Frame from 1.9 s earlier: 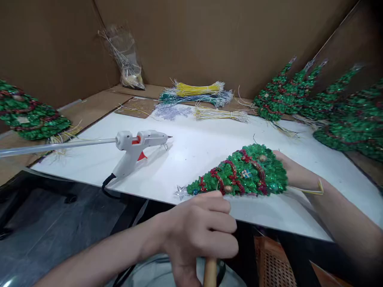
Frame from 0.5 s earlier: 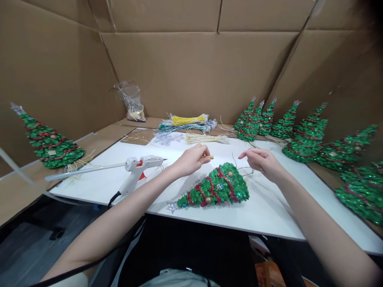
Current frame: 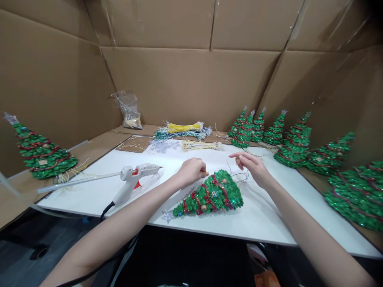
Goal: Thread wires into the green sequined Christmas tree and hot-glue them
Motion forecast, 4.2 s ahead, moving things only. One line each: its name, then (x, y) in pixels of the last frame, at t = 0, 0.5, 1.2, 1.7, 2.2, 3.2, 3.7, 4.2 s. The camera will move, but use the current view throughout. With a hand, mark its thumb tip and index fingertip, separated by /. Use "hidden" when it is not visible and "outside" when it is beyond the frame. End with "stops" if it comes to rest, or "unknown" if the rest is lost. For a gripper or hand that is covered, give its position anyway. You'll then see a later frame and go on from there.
thin yellow wire: hidden hidden hidden hidden (220, 140) (207, 155) stops
thin yellow wire: hidden hidden hidden hidden hidden hidden (217, 147) (231, 145)
left hand: (207, 174)/(203, 172) (205, 170)/(202, 171) (212, 151)/(209, 149) (204, 146)/(202, 142) stops
right hand: (239, 157)/(231, 158) (245, 152)/(238, 154) (234, 144)/(232, 144) (222, 148)/(224, 147) (235, 144)/(234, 145) (222, 155)/(223, 154) (231, 151)/(232, 149) (249, 145)/(250, 147)

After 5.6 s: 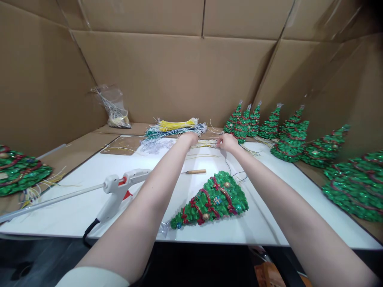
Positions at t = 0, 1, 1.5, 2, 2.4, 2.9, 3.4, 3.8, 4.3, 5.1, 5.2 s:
thin yellow wire: (206, 143) (228, 142) (230, 143) hidden hidden hidden hidden hidden hidden hidden hidden
thin yellow wire: hidden hidden hidden hidden hidden (212, 142) (241, 138) (202, 155) hidden hidden hidden
right hand: (217, 146)/(218, 144) (245, 141)/(245, 142) (247, 144)/(249, 146) (213, 145)/(215, 143) (217, 143)/(217, 143) (228, 141)/(227, 142) (264, 138)/(263, 140) (218, 151)/(218, 151) (218, 148)/(219, 146) (231, 141)/(231, 143) (238, 139)/(239, 141)

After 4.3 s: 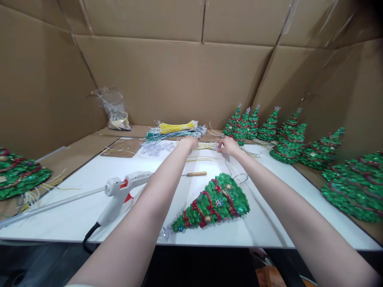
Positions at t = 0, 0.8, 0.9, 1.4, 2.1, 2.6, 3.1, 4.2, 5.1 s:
thin yellow wire: hidden (213, 144) (220, 144) (241, 135) (200, 157) hidden hidden hidden hidden
thin yellow wire: hidden hidden hidden hidden hidden hidden (208, 147) (219, 145) (228, 145)
right hand: (218, 150)/(219, 148) (230, 143)/(230, 145) (238, 141)/(238, 143) (261, 134)/(264, 136) (213, 155)/(213, 154) (223, 148)/(222, 146) (224, 151)/(222, 150) (243, 146)/(240, 149) (245, 145)/(247, 146)

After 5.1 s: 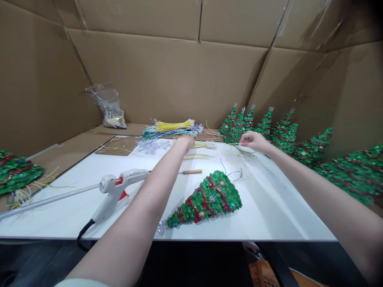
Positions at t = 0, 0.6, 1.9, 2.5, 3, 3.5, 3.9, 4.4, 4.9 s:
thin yellow wire: hidden hidden hidden (203, 144) (216, 142) (233, 136) (203, 148) hidden hidden
right hand: (240, 144)/(242, 145) (214, 152)/(214, 152) (215, 148)/(216, 147) (214, 146)/(214, 147) (235, 142)/(235, 144) (253, 135)/(257, 137) (219, 146)/(219, 147) (214, 155)/(218, 151) (213, 145)/(213, 144)

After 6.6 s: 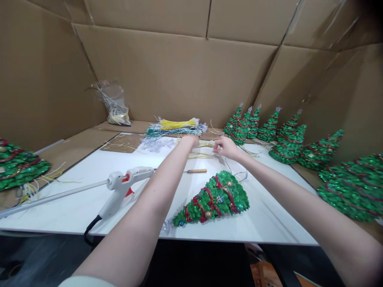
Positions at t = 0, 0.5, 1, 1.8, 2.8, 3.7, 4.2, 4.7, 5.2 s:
thin yellow wire: hidden hidden (205, 144) (215, 142) (248, 139) (204, 147) hidden hidden hidden
right hand: (214, 151)/(215, 151) (217, 149)/(218, 143) (215, 145)/(216, 145) (233, 141)/(232, 142) (270, 137)/(267, 138) (220, 149)/(219, 151) (217, 153)/(216, 153) stops

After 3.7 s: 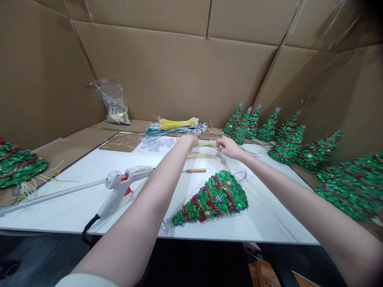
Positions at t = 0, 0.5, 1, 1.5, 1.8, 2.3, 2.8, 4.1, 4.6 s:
right hand: (219, 149)/(218, 150) (217, 152)/(216, 152) (217, 157)/(215, 156) (218, 155)/(217, 154) (218, 160)/(216, 160) (216, 157)/(211, 154) (211, 159)/(209, 159) (209, 155)/(216, 162) (215, 163)/(218, 161)

